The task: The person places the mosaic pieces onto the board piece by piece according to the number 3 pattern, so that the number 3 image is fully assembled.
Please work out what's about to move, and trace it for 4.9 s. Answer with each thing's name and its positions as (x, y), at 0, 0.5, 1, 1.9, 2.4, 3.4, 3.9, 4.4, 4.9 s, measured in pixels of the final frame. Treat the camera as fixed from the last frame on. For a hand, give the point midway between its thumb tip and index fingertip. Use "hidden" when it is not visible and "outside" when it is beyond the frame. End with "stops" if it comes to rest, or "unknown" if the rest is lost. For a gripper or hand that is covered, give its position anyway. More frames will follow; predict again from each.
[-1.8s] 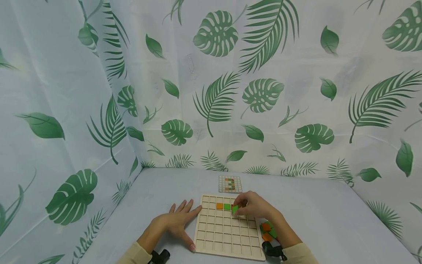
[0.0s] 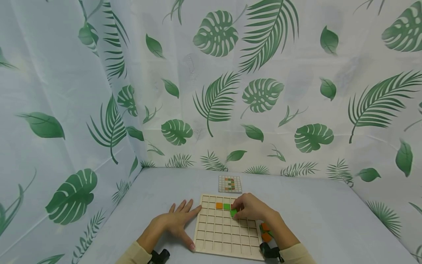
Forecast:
right hand: (238, 214) (239, 214) (239, 214) (241, 208) (249, 201) (265, 199) (268, 204) (269, 218) (270, 224)

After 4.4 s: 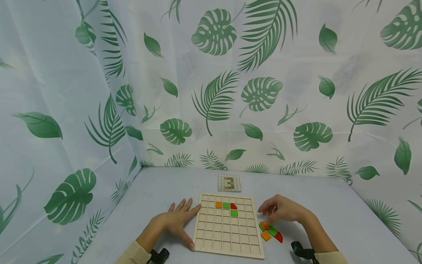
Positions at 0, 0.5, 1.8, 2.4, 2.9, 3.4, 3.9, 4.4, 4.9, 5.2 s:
orange square mosaic tile: (265, 225) (265, 225) (265, 224) (263, 213) (258, 205) (242, 203) (236, 202) (234, 207) (235, 213) (235, 218)
right hand: (268, 216) (269, 222) (270, 224) (267, 211) (263, 202) (248, 199) (242, 200) (240, 206) (240, 210) (240, 214)

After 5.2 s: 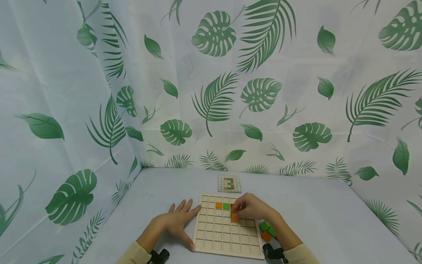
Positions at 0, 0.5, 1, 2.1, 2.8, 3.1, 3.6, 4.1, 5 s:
right hand: (240, 214) (240, 215) (240, 217) (240, 219) (240, 219) (240, 216) (243, 209) (250, 206) (267, 211)

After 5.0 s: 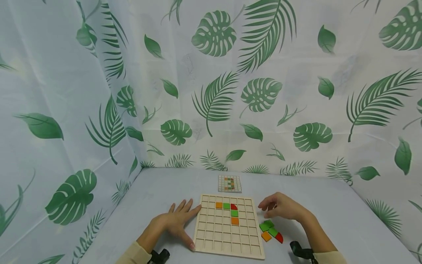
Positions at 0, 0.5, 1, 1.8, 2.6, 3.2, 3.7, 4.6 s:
green square mosaic tile: (269, 223) (269, 223) (269, 223) (268, 221) (265, 216) (245, 200) (232, 198) (227, 207)
right hand: (267, 211) (270, 217) (272, 220) (274, 221) (270, 214) (250, 197) (237, 196) (235, 204)

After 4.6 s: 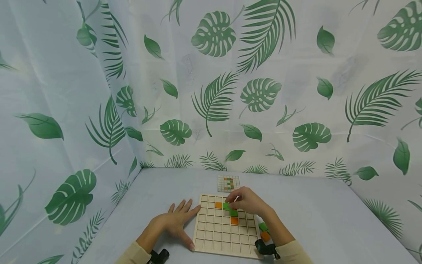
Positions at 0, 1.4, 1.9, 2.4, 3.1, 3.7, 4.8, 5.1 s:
green square mosaic tile: (227, 207) (226, 217) stops
right hand: (234, 204) (230, 214) (231, 217) (232, 218) (231, 219) (236, 206) (262, 208) (264, 209)

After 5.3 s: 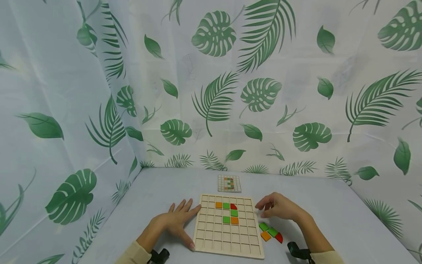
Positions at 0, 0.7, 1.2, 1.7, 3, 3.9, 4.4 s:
green square mosaic tile: (264, 227) (264, 227) (264, 227) (263, 224) (249, 211) (235, 216) (235, 222)
right hand: (264, 211) (267, 220) (269, 225) (270, 224) (254, 207) (241, 213) (241, 219)

